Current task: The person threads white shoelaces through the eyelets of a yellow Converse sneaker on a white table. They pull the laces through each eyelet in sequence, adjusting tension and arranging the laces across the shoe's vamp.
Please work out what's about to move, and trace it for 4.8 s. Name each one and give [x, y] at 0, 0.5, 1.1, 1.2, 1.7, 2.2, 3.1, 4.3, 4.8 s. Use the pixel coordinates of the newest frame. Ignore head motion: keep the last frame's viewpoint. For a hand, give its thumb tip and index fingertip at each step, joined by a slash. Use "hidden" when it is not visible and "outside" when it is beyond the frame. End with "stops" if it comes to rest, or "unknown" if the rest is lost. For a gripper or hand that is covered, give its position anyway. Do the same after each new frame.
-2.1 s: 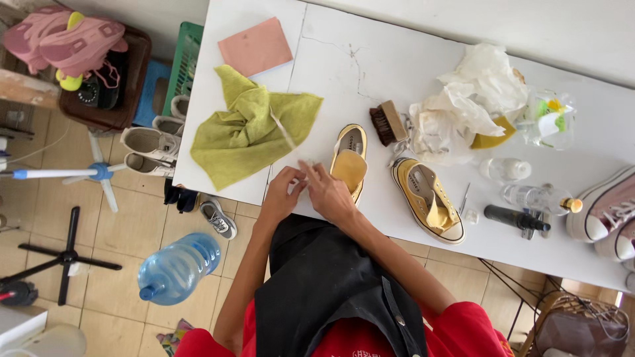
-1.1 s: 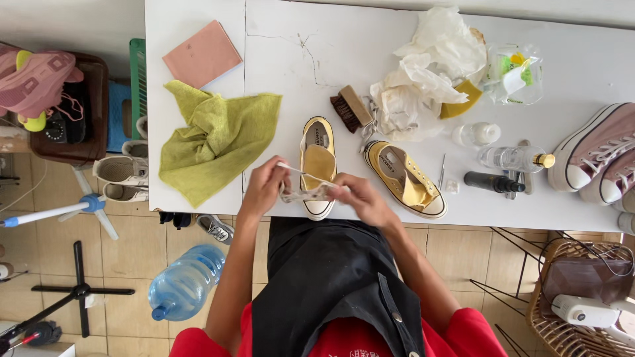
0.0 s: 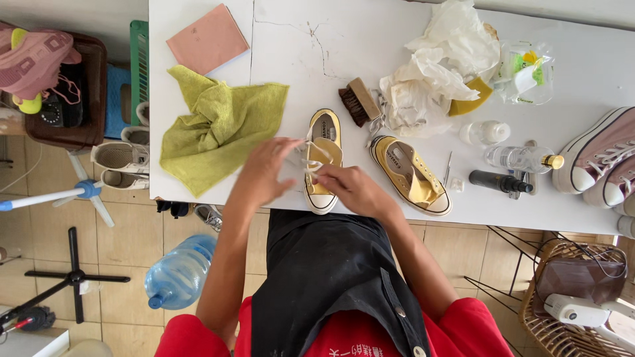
white shoelace: [314, 162] [298, 177] [266, 163] [266, 165] [263, 165] [270, 162] [268, 164] [316, 174] [317, 163]
left hand: [294, 185]/[304, 141] [271, 168]/[265, 178] [324, 188]/[308, 201] [316, 189]/[300, 202] [309, 204]/[300, 212] [327, 203]/[315, 211] [325, 179]/[329, 174] [308, 133]/[307, 134] [316, 156]/[316, 147]
right hand: [320, 178]/[315, 179] [357, 193]/[360, 205] [323, 192]/[323, 202] [337, 190]/[335, 200] [320, 213]/[326, 185] [325, 197]/[323, 190] [345, 187]/[349, 187] [332, 185]/[339, 180] [330, 184]/[337, 178]

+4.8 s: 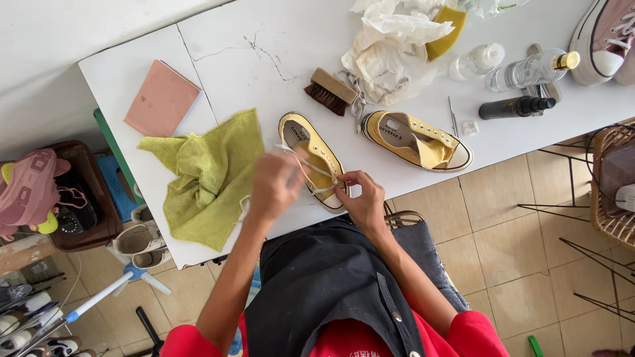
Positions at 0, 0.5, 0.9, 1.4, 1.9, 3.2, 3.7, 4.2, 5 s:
white shoelace: [313, 174] [313, 175] [315, 175] [320, 188] [321, 192] [337, 175] [332, 177] [326, 185] [335, 179]
left hand: [307, 168]/[304, 160] [323, 202]/[322, 200] [322, 197]/[323, 199] [299, 197]/[297, 202] [302, 198]/[300, 201] [318, 200]/[321, 201] [305, 197]/[307, 196] [306, 193]/[308, 191] [325, 199]/[318, 203]
right hand: [335, 187]/[340, 179] [336, 187]/[333, 182] [330, 196]/[322, 186] [348, 175]/[356, 175] [336, 188]/[345, 189] [303, 200]/[300, 188] [371, 156]/[375, 157] [323, 195]/[323, 188] [331, 194]/[328, 183]

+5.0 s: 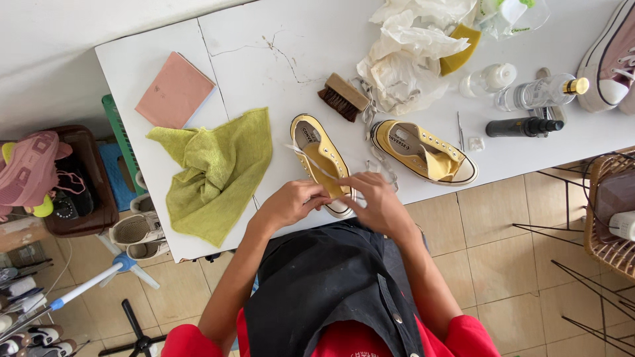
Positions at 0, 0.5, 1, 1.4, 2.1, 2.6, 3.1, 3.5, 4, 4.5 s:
yellow canvas sneaker: [322, 164] [322, 165] [321, 170] [321, 172] [322, 164] [321, 175] [311, 172] stops
white shoelace: [342, 182] [346, 181] [368, 177] [366, 174] [363, 174] [303, 183] [278, 197] [284, 185] [284, 186] [291, 179]
left hand: [330, 202]/[324, 204] [325, 198]/[317, 190] [339, 198]/[333, 192] [337, 197]/[336, 191] [330, 185]/[334, 189] [244, 173]/[246, 170] [253, 201]/[251, 196] [271, 192]/[265, 184] [286, 190]/[277, 180] [291, 182]/[285, 175]
right hand: [338, 197]/[335, 186] [336, 193]/[336, 194] [338, 198]/[342, 198] [339, 196]/[344, 202] [336, 199]/[339, 196] [338, 203]/[343, 198] [281, 191]/[292, 187] [290, 173]/[292, 183] [285, 190]/[282, 188] [290, 185]/[286, 184]

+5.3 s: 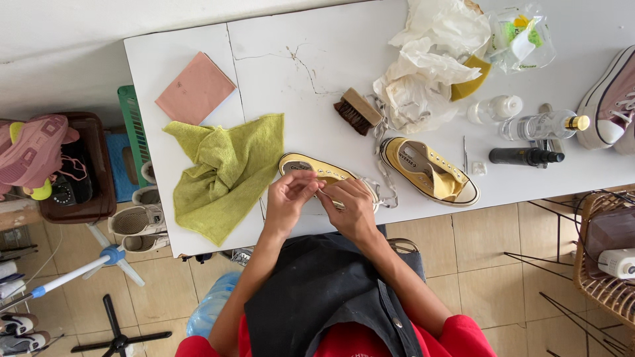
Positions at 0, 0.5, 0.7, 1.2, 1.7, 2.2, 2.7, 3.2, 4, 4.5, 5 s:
yellow canvas sneaker: [326, 178] [320, 188] [309, 194] [308, 194] [307, 196] [305, 199] [298, 198] [298, 200] [299, 194] [298, 189] [298, 200]
white shoelace: [319, 187] [317, 201] [297, 197] [259, 202] [296, 204] [287, 210] [241, 205] [261, 214] [259, 209] [266, 204] [296, 245]
left hand: [321, 185]/[318, 174] [298, 214]/[302, 190] [274, 196]/[272, 198] [201, 195]/[226, 195] [298, 213]/[289, 197] [274, 217]/[277, 216] [224, 206]/[225, 206] [242, 222]/[237, 203] [307, 198]/[303, 203] [319, 219]/[313, 223] [337, 267]/[335, 281]
right hand: [317, 190]/[317, 192] [343, 217]/[352, 179] [333, 219]/[341, 185] [338, 221]/[344, 186] [337, 220]/[337, 192] [339, 219]/[335, 190] [331, 221]/[332, 193] [326, 220]/[325, 203] [326, 223]/[324, 200] [324, 225]/[327, 201] [298, 206]/[287, 192]

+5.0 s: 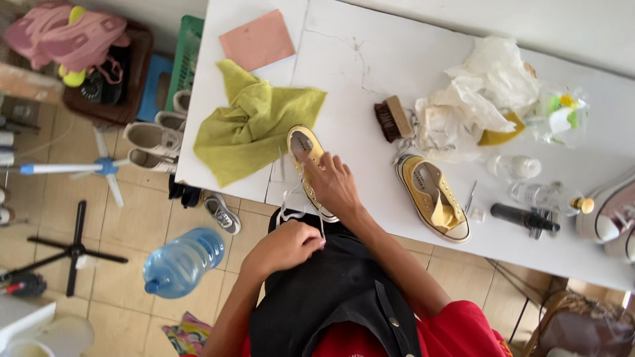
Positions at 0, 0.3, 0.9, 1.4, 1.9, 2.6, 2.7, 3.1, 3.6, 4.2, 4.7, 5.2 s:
yellow canvas sneaker: [312, 171] [310, 173] [327, 165] [337, 160] [336, 171] [336, 171] [336, 171] [336, 171] [336, 171] [336, 171] [338, 163] [337, 160]
white shoelace: [296, 206] [303, 191] [314, 183] [319, 176] [319, 196] [348, 252] [355, 267] [410, 295] [400, 279] [309, 160] [314, 157] [318, 154]
left hand: [324, 240]/[317, 252] [324, 208]/[296, 187] [327, 195]/[313, 163] [324, 191]/[318, 164] [309, 222]/[299, 231] [316, 196]/[310, 225] [324, 187]/[317, 220] [520, 266]/[573, 189] [560, 168]/[503, 111] [284, 175]/[289, 155] [324, 181]/[326, 176] [329, 174]/[328, 169]
right hand: [308, 176]/[304, 160] [313, 189]/[319, 190] [331, 193]/[344, 192] [333, 191]/[338, 191] [329, 209]/[334, 196] [400, 234]/[378, 230] [433, 238]/[409, 234] [510, 191]/[630, 135] [495, 196]/[597, 197] [355, 188]/[354, 179] [334, 193]/[336, 189] [335, 194]/[344, 177]

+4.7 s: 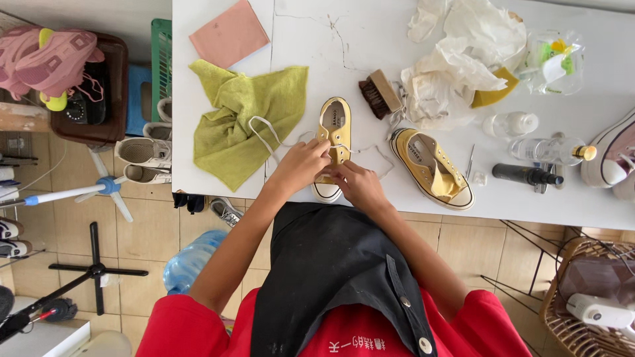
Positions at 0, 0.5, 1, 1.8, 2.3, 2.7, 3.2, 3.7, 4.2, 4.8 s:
white shoelace: [308, 147] [311, 143] [320, 149] [327, 161] [332, 182] [361, 207] [393, 217] [424, 251] [432, 297] [433, 300]
left hand: [321, 170]/[323, 164] [326, 162]/[324, 157] [331, 164]/[320, 161] [312, 149]/[315, 117] [312, 189]/[312, 192] [272, 169]/[307, 184] [468, 158]/[517, 17] [551, 176]/[530, 119] [539, 251]/[519, 212] [554, 238]/[542, 204]
right hand: [334, 180]/[335, 175] [335, 181]/[341, 162] [332, 182]/[342, 162] [339, 178]/[345, 168] [348, 193]/[342, 192] [403, 205]/[401, 194] [493, 105]/[464, 106] [604, 126]/[566, 116] [571, 180]/[551, 159] [627, 185]/[572, 160]

